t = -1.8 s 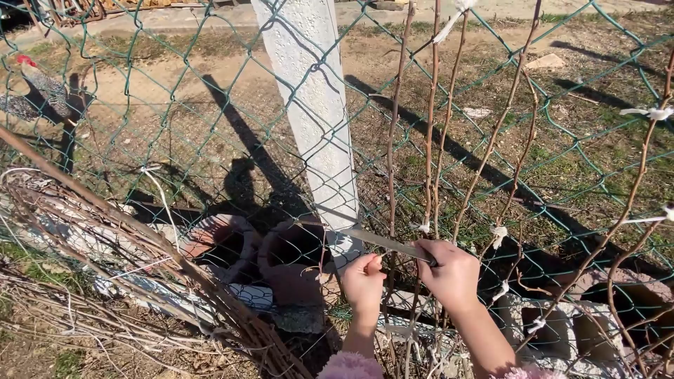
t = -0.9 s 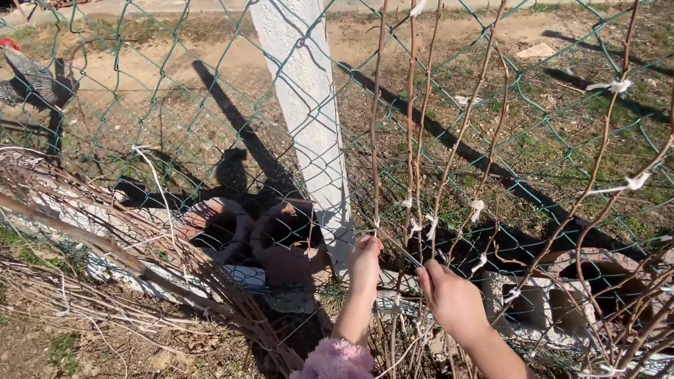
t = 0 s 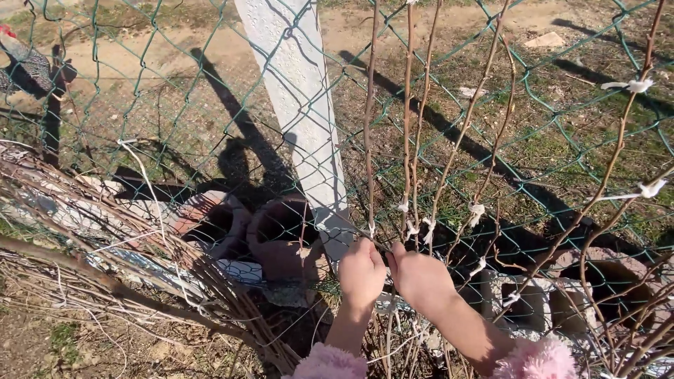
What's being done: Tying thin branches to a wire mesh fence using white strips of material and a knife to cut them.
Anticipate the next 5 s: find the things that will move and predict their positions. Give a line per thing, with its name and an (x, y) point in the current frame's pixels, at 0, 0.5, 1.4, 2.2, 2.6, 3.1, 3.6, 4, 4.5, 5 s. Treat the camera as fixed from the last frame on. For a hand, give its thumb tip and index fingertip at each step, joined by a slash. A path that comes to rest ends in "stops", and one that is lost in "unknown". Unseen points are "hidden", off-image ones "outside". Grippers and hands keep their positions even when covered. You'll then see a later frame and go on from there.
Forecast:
knife with black handle: (381, 249) (380, 253) (448, 331) outside outside (563, 96) outside (480, 26) outside outside
long white strip of material: (372, 235) (371, 241) (376, 309) outside (621, 256) (456, 71) (425, 10) outside outside outside
left hand: (369, 253)/(373, 254) (368, 256)/(370, 259) (369, 269)/(383, 274) outside (432, 103)/(423, 91) outside outside outside outside outside
right hand: (390, 257)/(397, 260) (397, 264)/(397, 267) (455, 369)/(452, 332) outside (624, 342)/(619, 308) (473, 148)/(487, 119) (440, 69)/(449, 44) (460, 30)/(467, 11) (509, 18)/outside (436, 8)/outside

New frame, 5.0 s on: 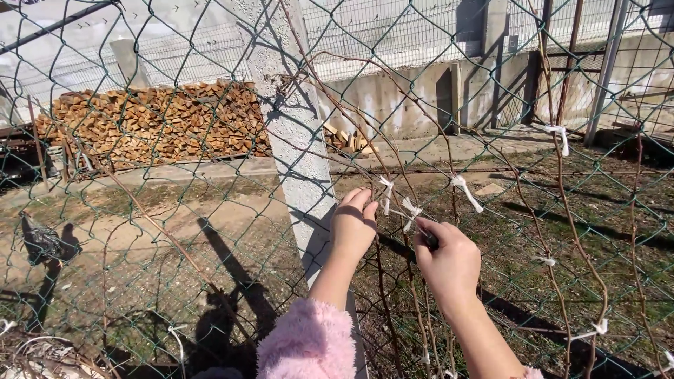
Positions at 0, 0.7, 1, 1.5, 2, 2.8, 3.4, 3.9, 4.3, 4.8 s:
knife with black handle: (421, 230) (402, 225) (381, 200) (365, 182) (359, 195) (408, 177) (429, 184) (415, 178) (436, 173) (461, 160)
long white strip of material: (400, 214) (385, 218) (373, 223) (373, 217) (368, 221) (371, 218) (373, 218) (378, 217) (380, 214) (378, 209)
left hand: (373, 204)/(369, 193) (376, 209)/(364, 216) (378, 220)/(375, 223) (373, 234)/(380, 234) (364, 217)/(372, 221) (371, 222)/(377, 231) (370, 224)/(381, 229) (370, 229)/(379, 232) (374, 222)/(378, 227) (361, 221)/(364, 226)
right hand: (419, 234)/(416, 223) (392, 236)/(395, 229) (379, 244)/(384, 239) (376, 224)/(380, 224) (381, 238)/(382, 233) (375, 216)/(379, 224) (366, 217)/(378, 212) (384, 223)/(393, 219) (392, 208)/(398, 203) (402, 196)/(411, 194)

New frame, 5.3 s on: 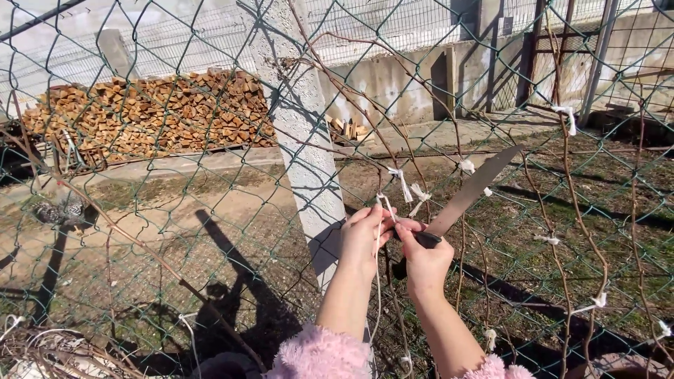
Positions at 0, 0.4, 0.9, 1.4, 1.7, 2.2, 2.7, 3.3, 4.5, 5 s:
knife with black handle: (463, 200) (426, 189) (378, 177) (371, 179) (403, 170) (388, 162) (424, 150) (411, 150) hidden hidden
long white strip of material: (379, 226) (383, 214) (381, 205) (376, 204) (379, 214) (377, 206) (383, 263) (385, 273) (526, 274) (510, 306)
left hand: (381, 203)/(390, 213) (384, 205)/(387, 211) (377, 208)/(375, 208) (374, 204)/(372, 211) (375, 203)/(375, 211) (379, 203)/(377, 212) (378, 207)/(380, 210) (375, 212)/(377, 211) stops
right hand: (398, 227)/(404, 229) (388, 225)/(406, 212) (397, 211)/(394, 203) (386, 218)/(387, 210) (380, 218)/(390, 218) (385, 210)/(384, 211) (379, 204)/(387, 200) (378, 206)/(386, 203) unknown

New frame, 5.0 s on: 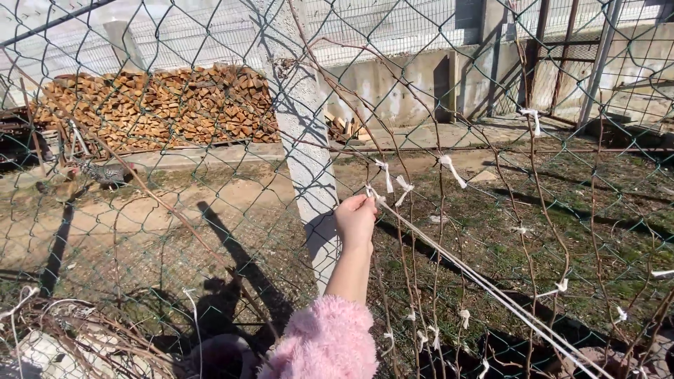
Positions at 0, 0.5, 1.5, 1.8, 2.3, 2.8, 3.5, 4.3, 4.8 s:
knife with black handle: hidden hidden (441, 199) (353, 174) (364, 183) (357, 230) (379, 204) (373, 209) (361, 202)
long white strip of material: (484, 284) (465, 254) (369, 237) (380, 241) (359, 190) (374, 210) (365, 198) (366, 204) (368, 203)
left hand: (371, 199)/(367, 198) (371, 199)/(368, 193) (368, 200)/(369, 195) (368, 200)/(369, 196) (350, 199)/(355, 198) (354, 192)/(375, 207) (368, 212)/(376, 219) (361, 214)/(368, 220) (365, 218)/(366, 225)

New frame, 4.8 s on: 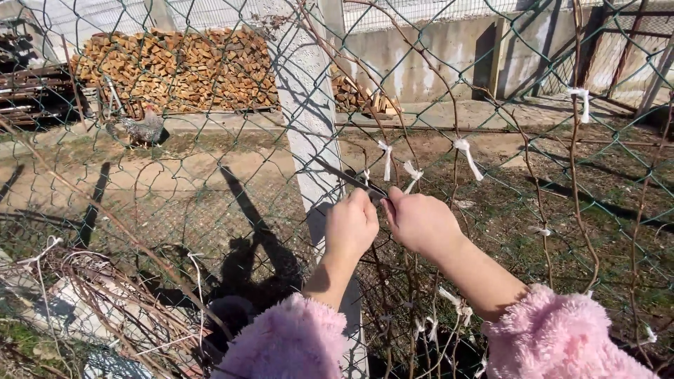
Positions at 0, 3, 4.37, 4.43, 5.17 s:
knife with black handle: (358, 182) hidden outside outside outside
long white strip of material: (366, 183) hidden hidden hidden outside
long brown branch: (121, 234) hidden outside outside outside
left hand: (362, 200)/(363, 207) outside outside outside outside

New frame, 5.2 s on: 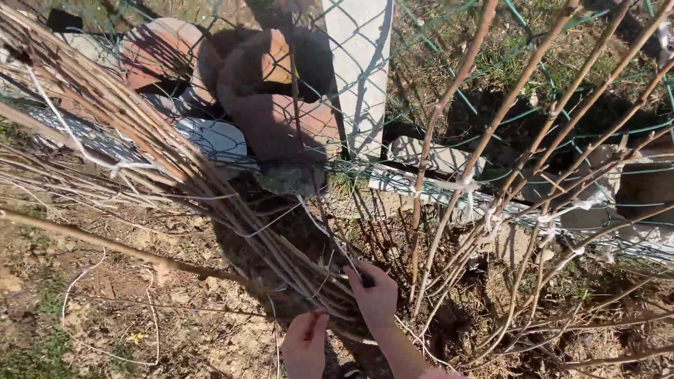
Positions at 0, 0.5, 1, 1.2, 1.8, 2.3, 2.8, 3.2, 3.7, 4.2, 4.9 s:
knife with black handle: (342, 251) (443, 276) (453, 283) (440, 274) (410, 223) (397, 222) (398, 238) (450, 273) (405, 232) (386, 209) (390, 214)
long white strip of material: (316, 223) (409, 256) (399, 251) (386, 241) (427, 289) (390, 221) (394, 235) (415, 242) (472, 300) (452, 291) (450, 294)
long brown branch: (147, 257) (204, 148) (305, 182) (308, 161) (196, 254) hidden hidden hidden hidden hidden hidden
thin reddish branch: (298, 121) (430, 130) (467, 157) (460, 138) (376, 121) (341, 124) (348, 153) (349, 131) (331, 129) (319, 126) (325, 128)
left hand: (323, 316)/(327, 315) (336, 280)/(338, 278) (354, 251)/(354, 255) (362, 239)/(362, 244) (359, 315)/(359, 309) (376, 241)/(376, 235) (387, 225)/(385, 219) (391, 210)/(388, 205) (392, 202)/(388, 202) (381, 203)/(370, 174) (389, 205)/(363, 189)
right hand: (346, 271)/(350, 263) (412, 289)/(417, 283) (414, 296)/(415, 298) (406, 289)/(407, 285) (396, 234)/(401, 236) (390, 235)/(391, 233) (387, 263)/(396, 247) (440, 284)/(436, 298) (416, 244)/(419, 233) (397, 226)/(400, 213) (398, 228)/(399, 218)

